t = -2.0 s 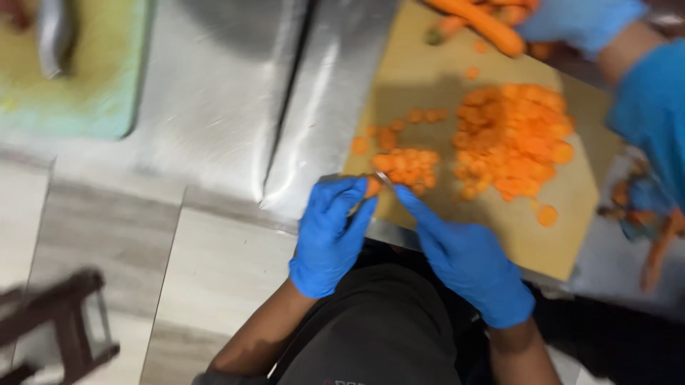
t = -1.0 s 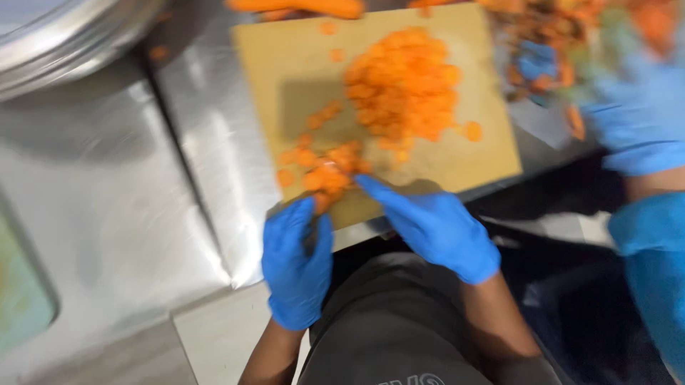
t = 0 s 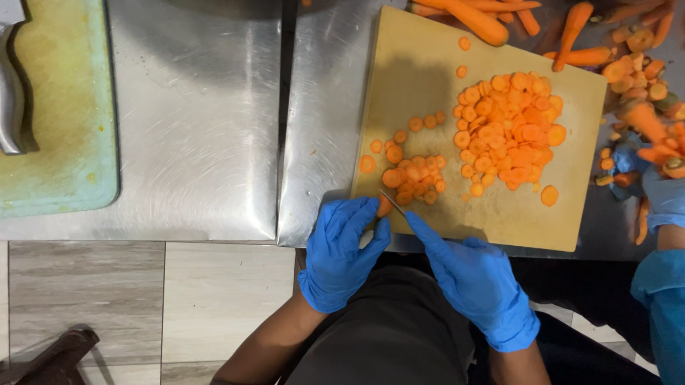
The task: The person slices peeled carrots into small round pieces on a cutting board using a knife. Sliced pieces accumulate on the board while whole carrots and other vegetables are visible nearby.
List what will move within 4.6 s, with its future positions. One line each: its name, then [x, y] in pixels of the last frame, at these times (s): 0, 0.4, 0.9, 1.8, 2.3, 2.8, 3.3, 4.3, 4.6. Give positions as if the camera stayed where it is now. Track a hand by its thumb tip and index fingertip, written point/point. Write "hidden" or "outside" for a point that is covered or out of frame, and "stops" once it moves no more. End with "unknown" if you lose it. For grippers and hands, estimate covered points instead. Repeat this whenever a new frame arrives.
small kitchen knife: [397, 206] [396, 202] [395, 206] [394, 211] [394, 211] [396, 199] [470, 203] [511, 203] [508, 198]
short carrot stub: [382, 206] [382, 208] [382, 208] [382, 210] [383, 209] [389, 208] [361, 186] hidden hidden
long curved carrot: [524, 16] [524, 16] [524, 16] [524, 16] [524, 16] [524, 16] [524, 16] [524, 16] outside
left hand: [384, 218]/[373, 198] [384, 218]/[373, 201] [385, 219]/[374, 201] [384, 219]/[375, 200] [384, 221]/[377, 201] [389, 215]/[387, 194] [361, 203]/[357, 177] outside outside
right hand: [430, 252]/[412, 213] [429, 248]/[411, 210] [430, 250]/[411, 214] [429, 253]/[411, 220] [430, 255]/[409, 221] [429, 248]/[412, 203] [474, 253]/[477, 204] [492, 238]/[529, 196] [489, 232]/[527, 191]

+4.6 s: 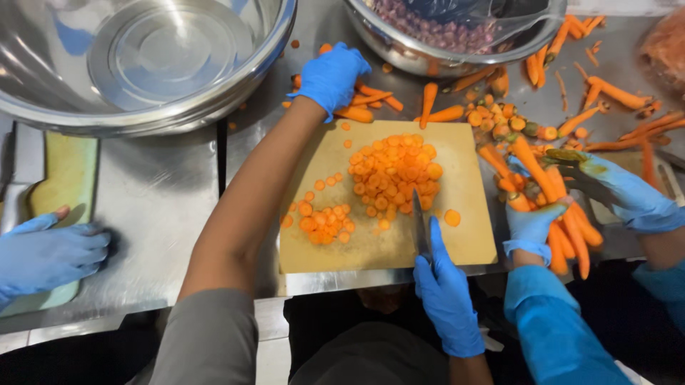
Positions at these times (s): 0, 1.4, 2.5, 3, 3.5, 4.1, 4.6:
small kitchen knife: [422, 228] [383, 237] [385, 217] [369, 237] [356, 225] [348, 230] [387, 199]
long curved carrot: [362, 88] [373, 124] [298, 223] [313, 230] [288, 246] [287, 250] [283, 256]
small batch of carrot slices: [325, 222] [325, 222] [386, 175] hidden hidden hidden hidden
left hand: [350, 84]/[368, 74] [298, 160]/[293, 144] [288, 247]/[286, 219] [305, 251]/[306, 220] [321, 247]/[325, 217] [318, 242]/[326, 214] [319, 245]/[318, 226]
right hand: [417, 260]/[436, 218] [384, 266]/[396, 223] [386, 244]/[385, 206] [397, 280]/[387, 243] [377, 273]/[370, 235] [380, 281]/[361, 239] [392, 220]/[396, 210]

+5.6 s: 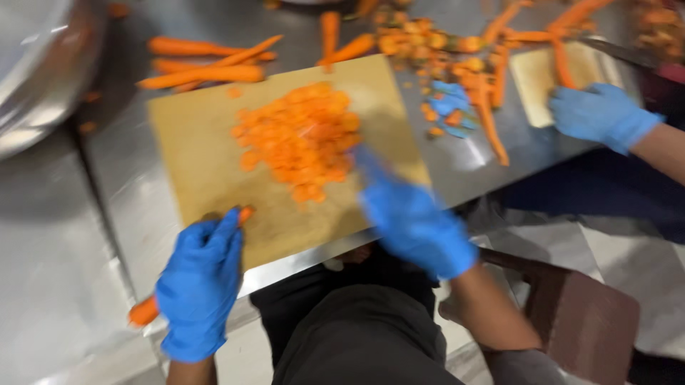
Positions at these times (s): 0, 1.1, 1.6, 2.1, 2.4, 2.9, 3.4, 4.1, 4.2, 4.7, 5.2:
small kitchen knife: [351, 158] [270, 212] [270, 213] [268, 210] [267, 208] [272, 212] [268, 212] [265, 210] [267, 212] [264, 215] [262, 217]
long curved carrot: [193, 267] [210, 276] [214, 278] [211, 277] [212, 277] [215, 276] [215, 278] [215, 281] [217, 279] [214, 278] [211, 278]
left hand: [237, 232]/[232, 211] [249, 228]/[244, 221] [251, 230]/[245, 221] [252, 229]/[243, 219] [250, 229]/[239, 223] [252, 231]/[241, 221] [248, 233]/[240, 224] [245, 235]/[237, 222] stops
right hand: [367, 201]/[363, 155] [323, 243]/[284, 218] [323, 244]/[282, 216] [325, 241]/[285, 216] [321, 239]/[281, 211] [324, 238]/[283, 213] [326, 241]/[286, 217] [316, 237]/[277, 212] [316, 240]/[278, 214] [319, 241]/[277, 218] [311, 241]/[275, 219]

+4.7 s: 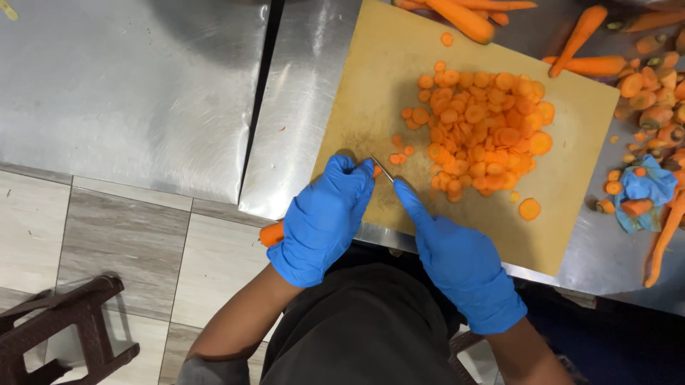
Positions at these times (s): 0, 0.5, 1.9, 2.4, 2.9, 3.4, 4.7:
left hand: [368, 185]/[371, 164] [365, 188]/[365, 167] [362, 181]/[355, 167] [360, 184]/[355, 167] [359, 189]/[360, 166] [362, 180]/[358, 168] [326, 202]/[350, 163]

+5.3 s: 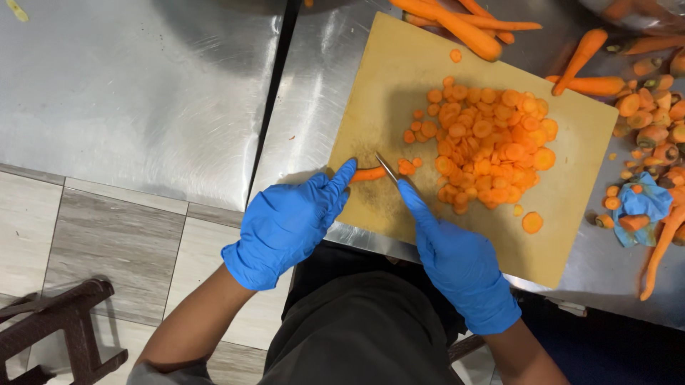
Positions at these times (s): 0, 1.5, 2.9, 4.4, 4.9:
small kitchen knife: [392, 174] [383, 169] [377, 171] [378, 169] [373, 173]
right hand: [422, 227]/[406, 186] [417, 224]/[397, 185] [413, 231]/[392, 187] [402, 226]/[392, 178] [403, 228]/[384, 185]

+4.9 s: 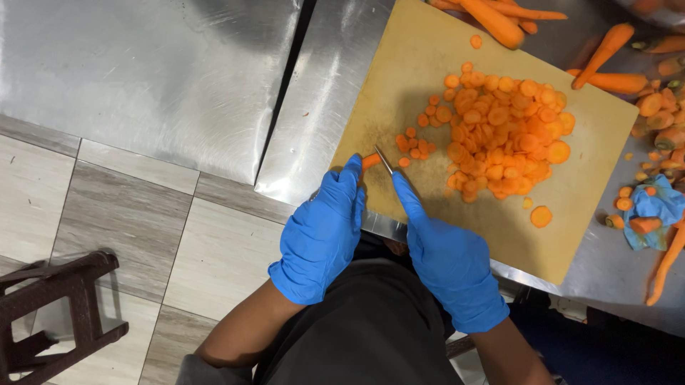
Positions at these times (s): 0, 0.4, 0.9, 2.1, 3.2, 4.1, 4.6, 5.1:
long curved carrot: [341, 192] [341, 194] [343, 192] [348, 194] [353, 195] stops
left hand: [360, 192]/[356, 158] [358, 193]/[355, 160] [359, 194]/[356, 160] [360, 198]/[357, 165] [356, 205]/[353, 170] stops

